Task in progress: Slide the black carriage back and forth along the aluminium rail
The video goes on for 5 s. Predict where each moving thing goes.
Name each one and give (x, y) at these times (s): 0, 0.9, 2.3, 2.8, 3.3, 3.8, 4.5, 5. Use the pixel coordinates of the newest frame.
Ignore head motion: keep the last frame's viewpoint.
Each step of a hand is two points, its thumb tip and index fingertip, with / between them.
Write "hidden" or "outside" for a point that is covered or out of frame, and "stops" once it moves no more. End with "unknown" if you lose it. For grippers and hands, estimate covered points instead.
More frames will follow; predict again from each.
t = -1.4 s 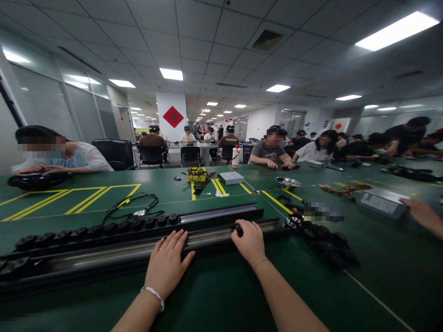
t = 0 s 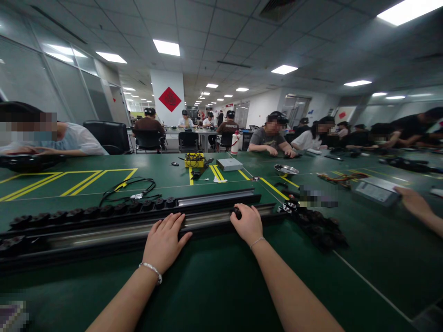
left hand: (188, 232)/(185, 216) (188, 232)/(184, 216) (189, 230)/(184, 214) (198, 226)/(190, 213) (202, 226)/(201, 213) stops

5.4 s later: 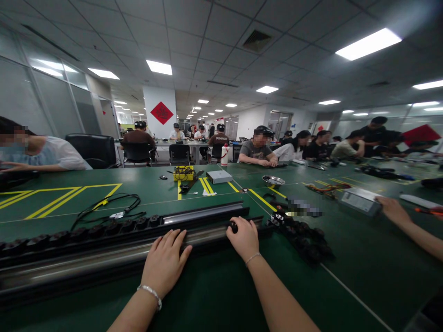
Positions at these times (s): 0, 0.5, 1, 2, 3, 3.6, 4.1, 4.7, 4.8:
black roller carriage: (233, 226) (235, 227) (236, 226) (237, 226) (242, 225) (243, 224) stops
right hand: (232, 229)/(230, 223) (233, 228)/(232, 220) (234, 228)/(232, 220) (236, 228)/(233, 223) (240, 227)/(237, 221) (240, 226)/(239, 220) (242, 226)/(242, 216) (244, 226)/(241, 220) (244, 226)/(242, 220)

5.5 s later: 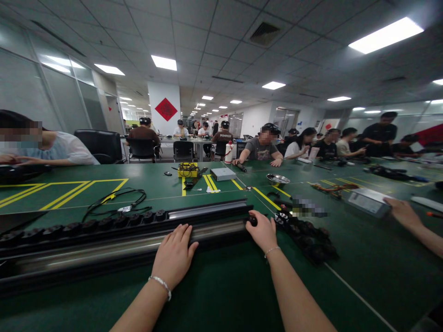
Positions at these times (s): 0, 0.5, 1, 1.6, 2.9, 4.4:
left hand: (196, 242)/(192, 227) (195, 242)/(192, 227) (195, 242)/(191, 228) (195, 241)/(192, 227) (195, 242)/(191, 227) (212, 241)/(201, 225)

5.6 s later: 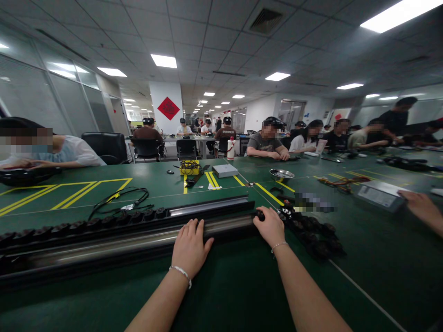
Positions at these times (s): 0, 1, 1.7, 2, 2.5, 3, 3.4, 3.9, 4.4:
black roller carriage: (260, 216) (264, 215) (264, 215) (264, 214) (266, 214) (268, 213) (269, 214) (272, 213) (275, 213)
right hand: (258, 218)/(256, 210) (262, 217)/(259, 208) (263, 217)/(261, 209) (263, 216)/(261, 209) (266, 216)/(263, 209) (268, 216)/(265, 208) (269, 216)/(266, 208) (272, 216)/(270, 206) (274, 216)/(273, 206)

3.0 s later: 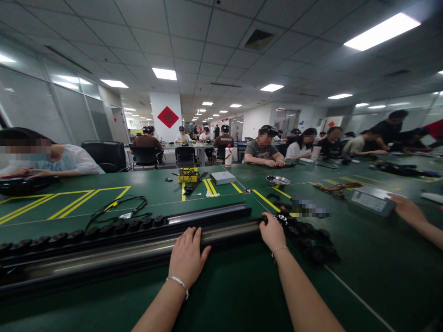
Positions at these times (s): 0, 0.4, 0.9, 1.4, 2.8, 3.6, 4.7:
black roller carriage: (264, 219) (266, 220) (269, 219) (271, 219) (276, 220) (278, 219) hidden
right hand: (264, 223)/(262, 215) (266, 223)/(263, 215) (269, 222)/(266, 213) (271, 222)/(270, 212) (275, 222)/(274, 213) (278, 222)/(278, 215) (252, 220)/(253, 206)

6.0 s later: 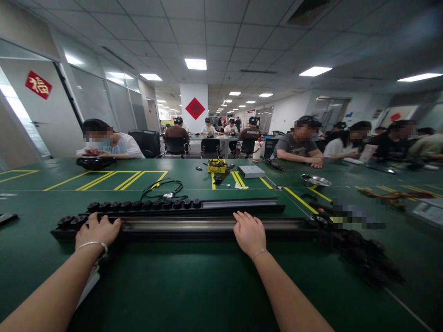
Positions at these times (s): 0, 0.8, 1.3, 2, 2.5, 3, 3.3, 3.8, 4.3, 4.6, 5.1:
black roller carriage: hidden (105, 218) (103, 219) (107, 218) hidden hidden hidden hidden (126, 218) stops
left hand: (118, 217)/(106, 217) (117, 220)/(112, 216) (116, 221)/(108, 213) (114, 221)/(115, 213) (113, 221)/(114, 216) (123, 221)/(121, 214) (124, 220)/(122, 214) (127, 220)/(123, 216) (133, 221)/(128, 218) stops
right hand: (239, 222)/(233, 214) (239, 222)/(234, 214) (227, 224)/(225, 216) stops

